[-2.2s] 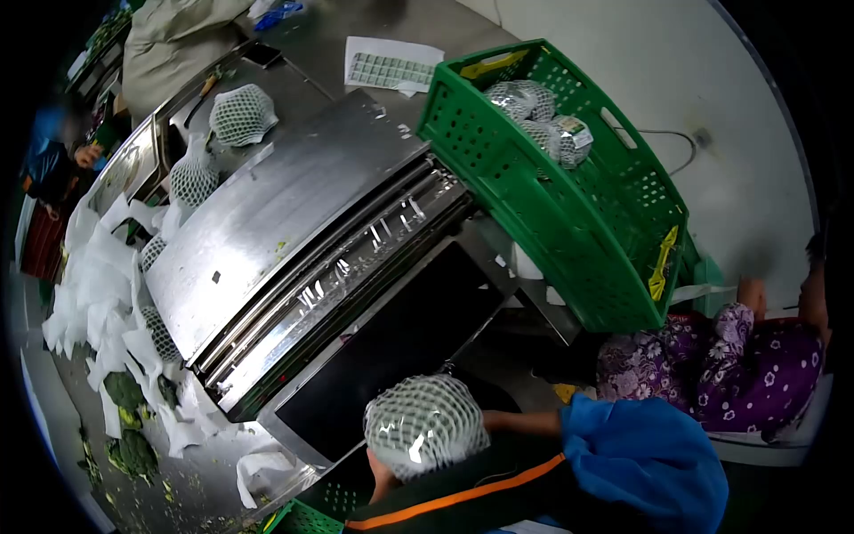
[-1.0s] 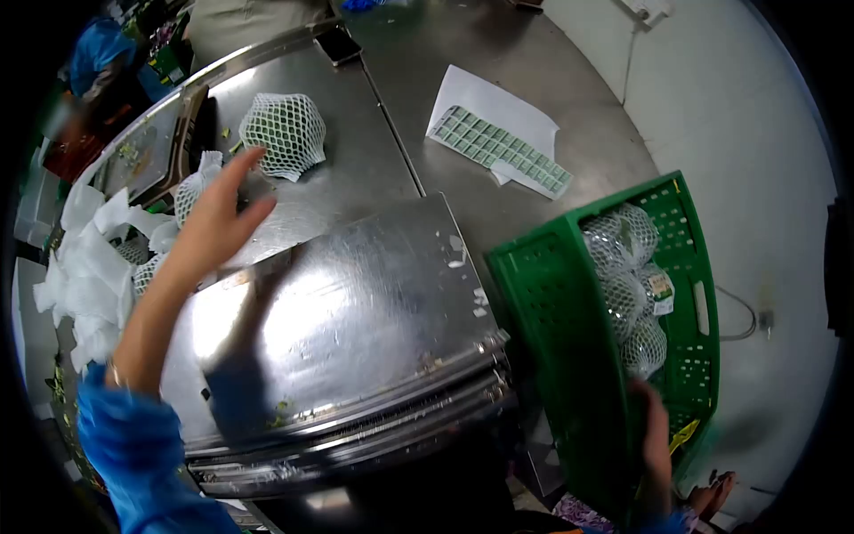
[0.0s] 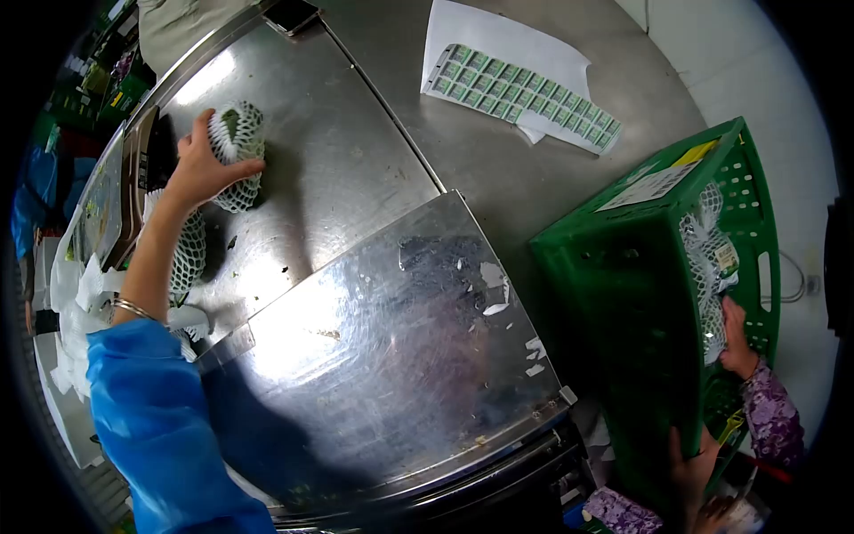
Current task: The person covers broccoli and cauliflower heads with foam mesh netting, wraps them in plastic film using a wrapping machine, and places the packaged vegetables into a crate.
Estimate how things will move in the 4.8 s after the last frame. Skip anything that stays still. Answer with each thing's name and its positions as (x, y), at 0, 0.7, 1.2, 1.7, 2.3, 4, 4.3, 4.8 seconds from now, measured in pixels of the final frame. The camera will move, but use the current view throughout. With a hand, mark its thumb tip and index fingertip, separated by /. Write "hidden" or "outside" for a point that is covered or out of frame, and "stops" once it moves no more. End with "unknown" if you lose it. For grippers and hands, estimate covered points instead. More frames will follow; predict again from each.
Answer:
netted cauliflower head: (235, 155) (265, 136) (281, 145) (251, 161) (257, 154) (245, 517) (245, 517) outside
green plastic crate: (660, 307) (658, 298) (658, 300) (677, 306) (687, 297) (676, 330) stops
left hand: (249, 166)/(209, 112) (441, 140)/(458, 134) (308, 176)/(333, 100) (205, 148)/(183, 130) (231, 126)/(205, 121) outside (136, 502)/(123, 493) outside
right hand: (677, 431)/(681, 424) (676, 434)/(682, 420) (675, 437)/(681, 426) (676, 438)/(689, 419) (676, 442)/(690, 421) outside outside/(208, 486) outside

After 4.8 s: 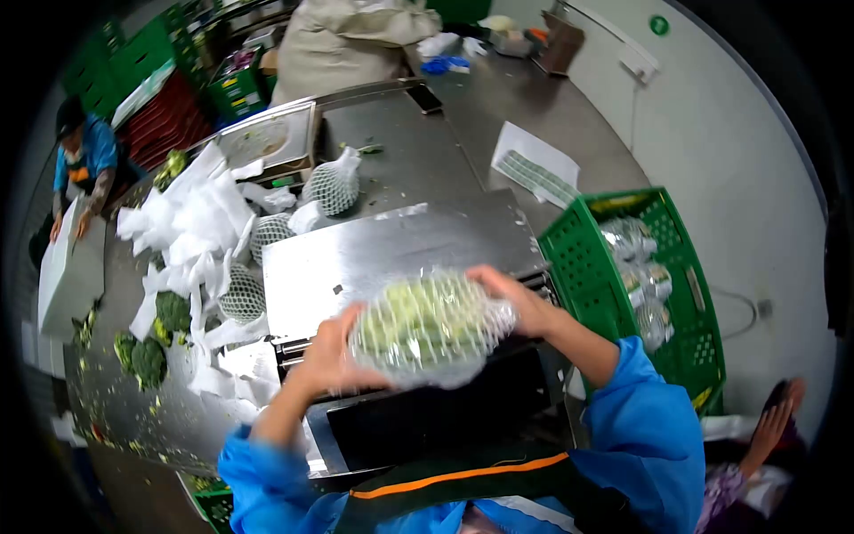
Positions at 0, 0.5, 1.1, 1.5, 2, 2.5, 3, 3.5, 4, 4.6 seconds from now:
netted cauliflower head: (427, 327) (446, 444) (440, 472) (543, 462) (619, 294) hidden hidden hidden hidden hidden
netted cauliflower head: (334, 186) (334, 186) (334, 186) (334, 186) (334, 186) (334, 186) (336, 172) (396, 257) (397, 268) (397, 268)
green plastic crate: (638, 294) (638, 294) (638, 294) (638, 294) (638, 294) (638, 294) (619, 280) (631, 312) stops
left hand: (396, 383)/(384, 313) (383, 470)/(391, 466) (411, 476)/(412, 468) (532, 444)/(530, 421) (755, 378)/(743, 384) (385, 186)/(388, 163) (338, 190)/(341, 153) (363, 254)/(346, 235) (324, 360)/(311, 357) (323, 355)/(320, 351)
right hand: (473, 333)/(460, 286) (527, 447)/(518, 447) (484, 451)/(486, 446) (573, 481)/(561, 426) (645, 292)/(617, 295) (599, 302)/(595, 295) (606, 317)/(625, 284) (430, 277)/(440, 227) (502, 316)/(504, 308) (512, 305)/(509, 302)

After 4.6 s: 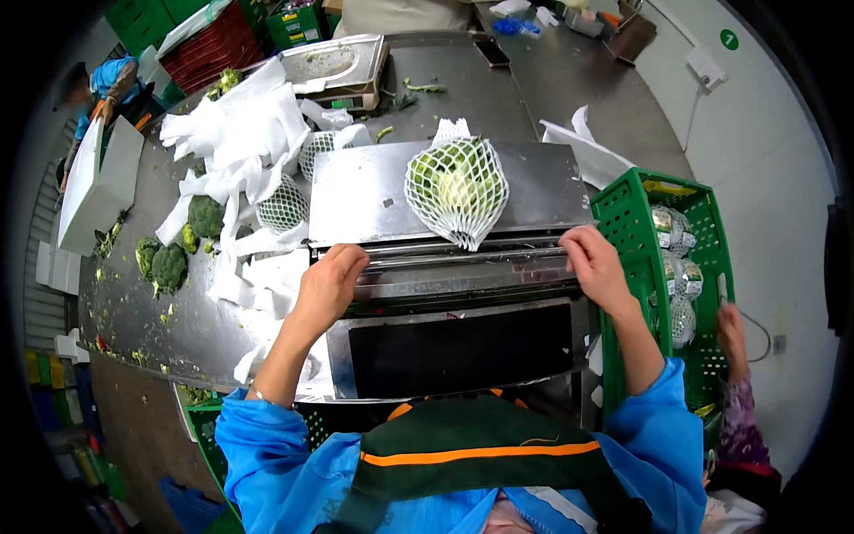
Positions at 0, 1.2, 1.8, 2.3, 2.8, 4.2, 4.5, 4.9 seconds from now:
netted cauliflower head: (456, 188) (456, 188) (456, 188) (477, 236) (472, 365) (689, 348) (657, 329) hidden
left hand: (365, 259)/(363, 256) (360, 263)/(360, 262) (329, 168)/(377, 122) (443, 281)/(443, 184) (404, 367)/(427, 374) (581, 345)/(592, 321) (366, 276)/(356, 252) (275, 224)/(251, 208)
right hand: (564, 245)/(561, 243) (537, 254)/(534, 252) (549, 171)/(522, 128) (517, 278)/(513, 201) (537, 375)/(512, 380) (715, 351)/(693, 343) (669, 331)/(657, 334) (688, 340)/(683, 345)

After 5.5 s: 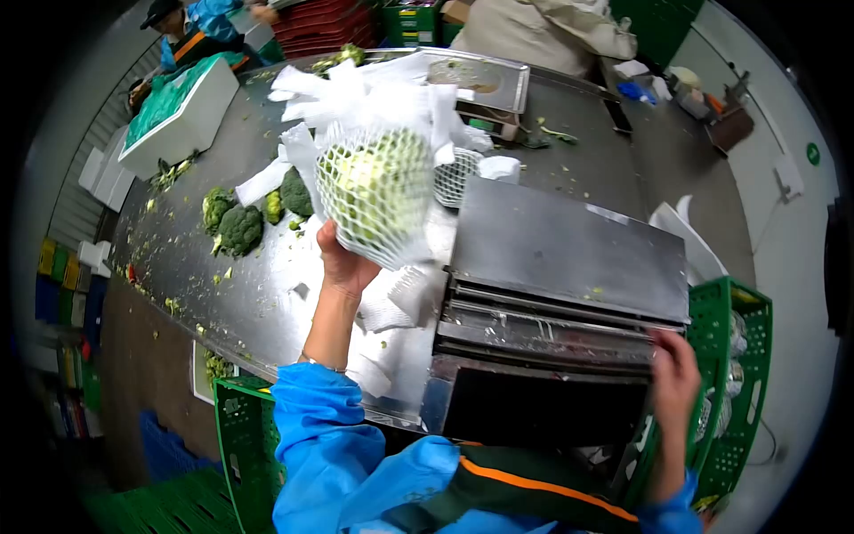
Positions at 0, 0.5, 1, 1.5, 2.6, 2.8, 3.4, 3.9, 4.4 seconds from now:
netted cauliflower head: (375, 191) (619, 270) (624, 269) (617, 256) (563, 455) (515, 465) (683, 474) (729, 452) hidden
left hand: (332, 221)/(373, 188) (564, 292)/(561, 248) (493, 344)/(482, 363) (548, 264)/(574, 213) (470, 398)/(480, 413) (445, 437)/(451, 447) (679, 467)/(677, 440) (640, 360)/(645, 335) (335, 258)/(306, 247)
right hand: (660, 358)/(665, 332) (652, 276)/(653, 262) (679, 374)/(679, 378) (637, 281)/(647, 228) (642, 441)/(637, 449) (579, 463)/(571, 465) (686, 484)/(667, 445) (736, 466)/(725, 458) (729, 443)/(721, 447)

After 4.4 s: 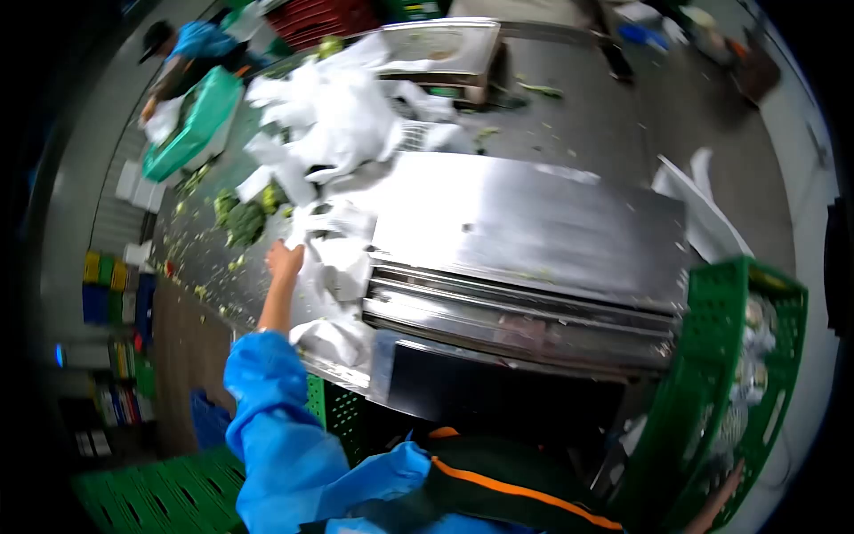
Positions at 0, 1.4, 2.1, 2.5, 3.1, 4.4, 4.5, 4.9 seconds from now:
netted cauliflower head: (416, 138) (310, 115) (535, 248) (535, 248) (535, 230) (473, 452) (476, 456) (652, 525)
left hand: (302, 243)/(281, 235) (285, 140)/(302, 129) (450, 272)/(433, 239) (382, 328)/(377, 343) (480, 253)/(500, 175) (438, 424)/(444, 429) (466, 431)/(474, 433) outside/(655, 500)
right hand: (734, 461)/(726, 462) (714, 420)/(734, 412) (627, 288)/(642, 267) (627, 384)/(629, 392) (584, 260)/(591, 197) (521, 444)/(514, 441) (493, 442)/(485, 438) outside/(658, 505)

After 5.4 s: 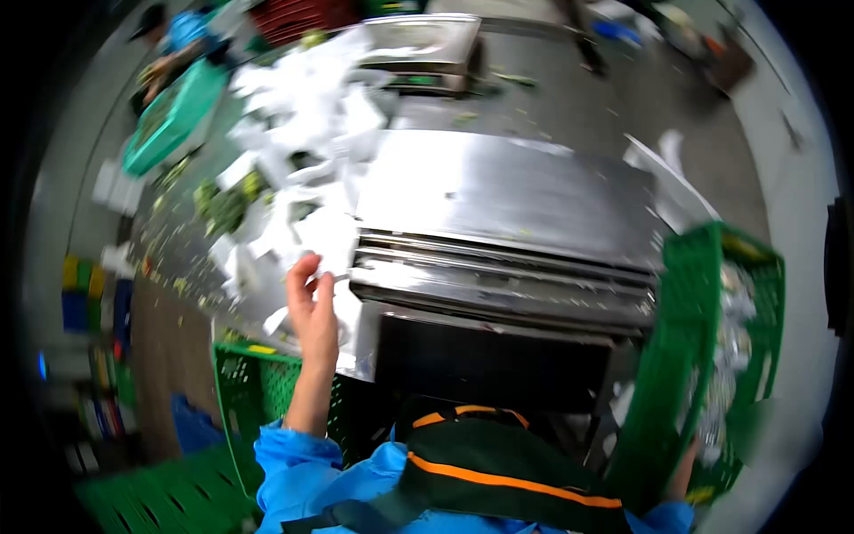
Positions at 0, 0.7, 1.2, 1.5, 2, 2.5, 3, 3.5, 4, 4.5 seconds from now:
netted cauliflower head: (377, 101) (377, 101) (353, 82) (315, 71) (530, 196) (530, 196) (530, 187) (515, 408) (487, 401) (449, 427)
bunch of white foam sleeves: (307, 100) (300, 102) (295, 127) stops
left hand: (331, 274)/(319, 254) (321, 128)/(317, 124) (362, 104)/(352, 84) (288, 85)/(315, 74) (461, 230)/(448, 185) (356, 297)/(353, 319) (477, 213)/(495, 135) (458, 402)/(472, 366) (398, 339)/(406, 355) (443, 396)/(448, 405)
right hand: (702, 425)/(692, 419) (713, 399)/(713, 406) (710, 399)/(714, 405) (713, 374)/(720, 378) (607, 218)/(613, 209) (635, 354)/(642, 361) (573, 219)/(581, 152) (552, 437)/(551, 400) (595, 416)/(576, 421) (455, 435)/(453, 405)

